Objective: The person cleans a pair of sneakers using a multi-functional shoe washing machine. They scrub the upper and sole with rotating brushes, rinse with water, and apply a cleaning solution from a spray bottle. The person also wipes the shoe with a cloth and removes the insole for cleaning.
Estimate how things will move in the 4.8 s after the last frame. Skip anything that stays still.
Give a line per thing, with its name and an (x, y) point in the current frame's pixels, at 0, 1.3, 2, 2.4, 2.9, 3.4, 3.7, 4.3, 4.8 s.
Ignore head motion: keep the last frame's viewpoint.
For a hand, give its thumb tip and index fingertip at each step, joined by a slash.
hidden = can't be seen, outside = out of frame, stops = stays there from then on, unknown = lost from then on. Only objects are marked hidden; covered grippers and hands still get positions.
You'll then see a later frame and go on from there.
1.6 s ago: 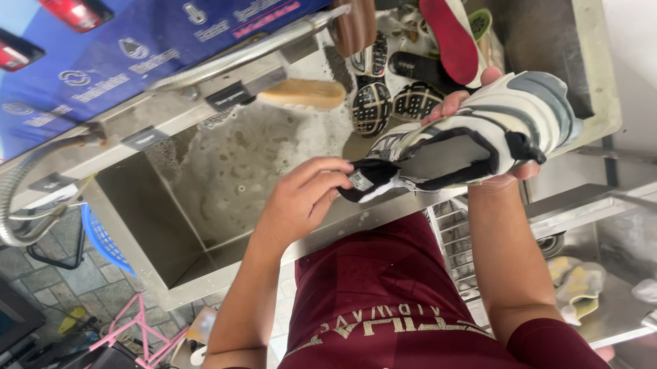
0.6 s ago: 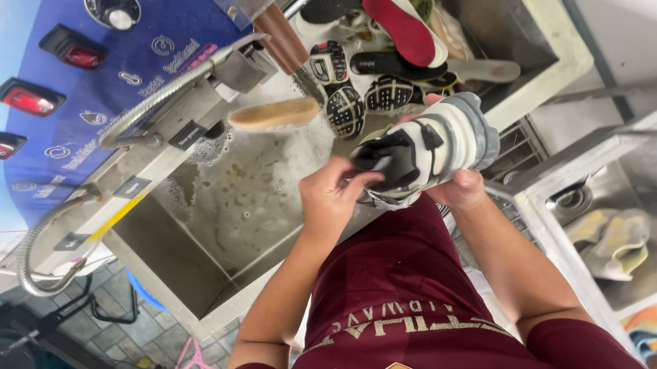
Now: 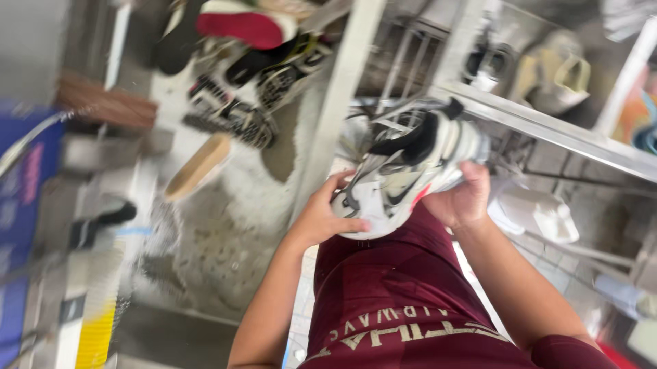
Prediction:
white and grey sneaker with black lining: (409, 169) (486, 66) (494, 63) (487, 69) stops
cream sneaker with black studded sole and red heel: (232, 115) (232, 115) (232, 115) (232, 115) (232, 115) (232, 115) (208, 101) (241, 206) (224, 266)
left hand: (368, 225)/(352, 170) (340, 153)/(339, 150) (342, 158)/(338, 157) (333, 171)/(331, 168) (244, 237)/(238, 233) (230, 268)/(220, 263) (226, 264)/(219, 265) (219, 261)/(162, 249) (209, 321)/(189, 311)
right hand: (465, 166)/(435, 136) (472, 87)/(481, 90) (482, 88)/(494, 88) (502, 71)/(518, 68) (353, 86)/(355, 73) (209, 163)/(200, 120) (198, 149)/(193, 100) (190, 229)/(216, 237) (191, 322)/(167, 287)

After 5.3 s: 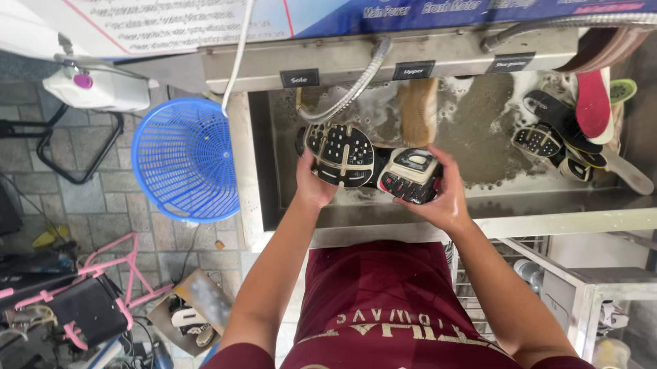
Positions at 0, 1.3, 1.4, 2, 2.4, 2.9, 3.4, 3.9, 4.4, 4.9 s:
cream sneaker with black studded sole and red heel: (370, 164) (333, 139) (330, 139) (336, 163) (318, 139) (311, 150) (313, 162) (322, 178) (333, 169) (326, 155)
left hand: (310, 149)/(332, 132) (277, 80)/(294, 78) (275, 77)/(290, 75) (272, 100)/(299, 102) (259, 78)/(272, 74) (254, 72)/(275, 67) (256, 91)/(278, 94) (234, 107)/(275, 104) (231, 135)/(254, 108) (230, 120)/(244, 101)
right hand: (397, 204)/(434, 146) (318, 143)/(325, 125) (311, 140)/(324, 117) (316, 193)/(331, 151) (272, 141)/(293, 114) (276, 153)/(288, 135) (281, 184)/(298, 140) (315, 220)/(320, 166) (346, 192)/(336, 165) (340, 156)/(325, 151)

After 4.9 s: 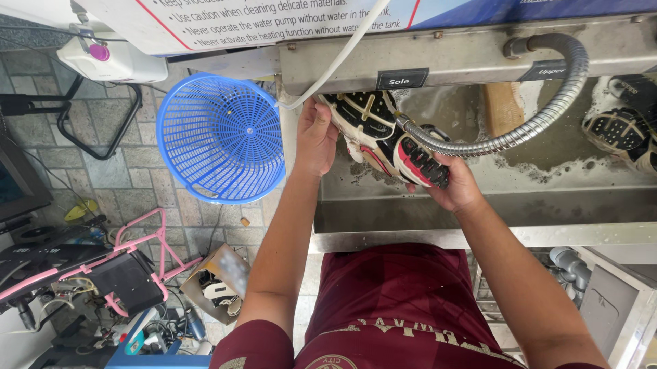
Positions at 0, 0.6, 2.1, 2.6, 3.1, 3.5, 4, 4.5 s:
cream sneaker with black studded sole and red heel: (383, 138) (394, 139) (345, 123) (370, 147) (416, 185) (439, 196) (421, 195) (409, 195)
left hand: (319, 107)/(327, 83) (333, 99)/(341, 86) (300, 45)/(331, 46) (308, 85)/(347, 81) (348, 139)/(377, 127) (374, 181)/(392, 162) (371, 196)/(352, 164) (344, 190)/(344, 160)
right hand: (440, 151)/(414, 143) (450, 150)/(422, 143) (370, 135)/(358, 121) (407, 191)/(401, 144) (471, 234)/(449, 177) (504, 235)/(467, 180) (487, 212)/(462, 168) (480, 202)/(470, 160)

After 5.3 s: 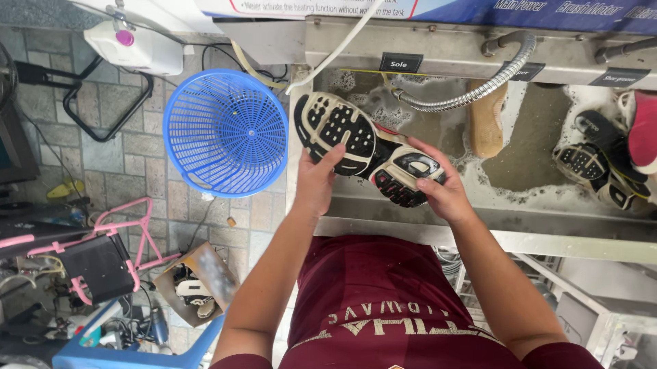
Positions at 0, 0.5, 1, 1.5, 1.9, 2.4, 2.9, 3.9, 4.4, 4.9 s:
cream sneaker with black studded sole and red heel: (368, 149) (387, 158) (373, 133) (370, 107) (357, 111) (375, 110) (365, 110) (375, 108) (361, 102) (358, 106)
left hand: (342, 149)/(335, 131) (341, 168)/(327, 145) (372, 166)/(374, 166) (361, 109)/(372, 118) (352, 121)/(358, 128) (328, 228)/(333, 188) (369, 244)/(371, 215) (385, 237)/(377, 230) (317, 99)/(327, 100) (342, 33)/(351, 34)
right hand: (419, 183)/(416, 143) (460, 150)/(434, 122) (397, 90)/(373, 92) (396, 70)/(377, 80) (378, 108)/(361, 121) (378, 112)/(371, 113) (369, 106)/(365, 108) (382, 102)/(378, 96) (369, 88)/(371, 82) (363, 86)/(366, 78)

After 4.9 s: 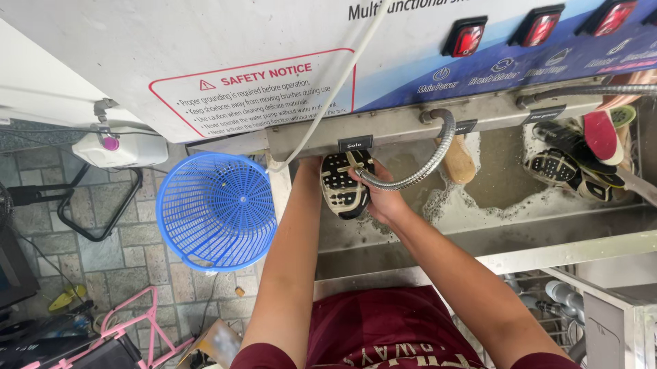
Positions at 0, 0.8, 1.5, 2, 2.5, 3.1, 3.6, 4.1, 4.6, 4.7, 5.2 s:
cream sneaker with black studded sole and red heel: (347, 178) (343, 192) (331, 196) (371, 217) (353, 283) (316, 302) (292, 287) (279, 313) (260, 333) (251, 338) outside
left hand: (312, 115)/(320, 112) (302, 142)/(306, 137) (289, 153)/(301, 143) (340, 201)/(334, 180) (370, 309)/(325, 271) (326, 334)/(288, 290) (306, 321)/(281, 281) (299, 367)/(264, 342) outside/(224, 365) outside outside
right hand: (352, 172)/(351, 160) (354, 189)/(347, 178) (341, 195)/(336, 185) (392, 251)/(383, 227) (430, 279)/(415, 255) (491, 61)/(507, 58) (450, 136)/(463, 115) (319, 308)/(312, 288) (305, 219)/(310, 204) unknown

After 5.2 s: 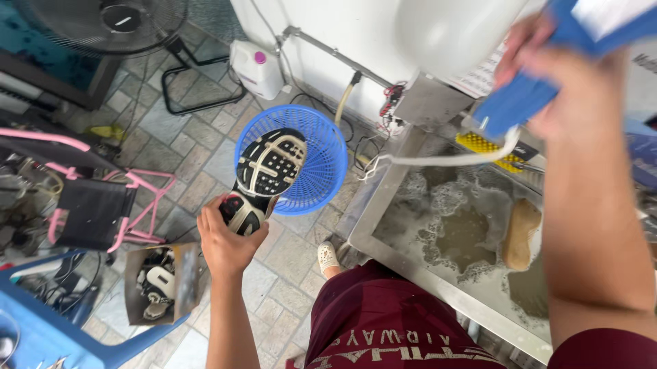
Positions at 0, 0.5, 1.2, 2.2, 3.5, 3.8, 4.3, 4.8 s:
cream sneaker with black studded sole and red heel: (263, 179) (238, 189) (345, 189) (337, 181) stops
blue spray gun with white bottle: (513, 62) (345, 236) (448, 244) (419, 233) (415, 232) (413, 231) (416, 234) (401, 226)
left hand: (264, 224)/(226, 198) (237, 234)/(204, 208) (332, 221)/(314, 191) (327, 211)/(306, 181) (328, 210)/(306, 179) (327, 210)/(305, 179) (325, 208)/(305, 174) (318, 195)/(308, 171)
right hand: (530, 66)/(534, 58) (347, 267)/(345, 261) (446, 276)/(448, 264) (424, 264)/(424, 254) (420, 263)/(422, 253) (419, 262)/(422, 250) (422, 266)/(423, 253) (407, 259)/(408, 236)

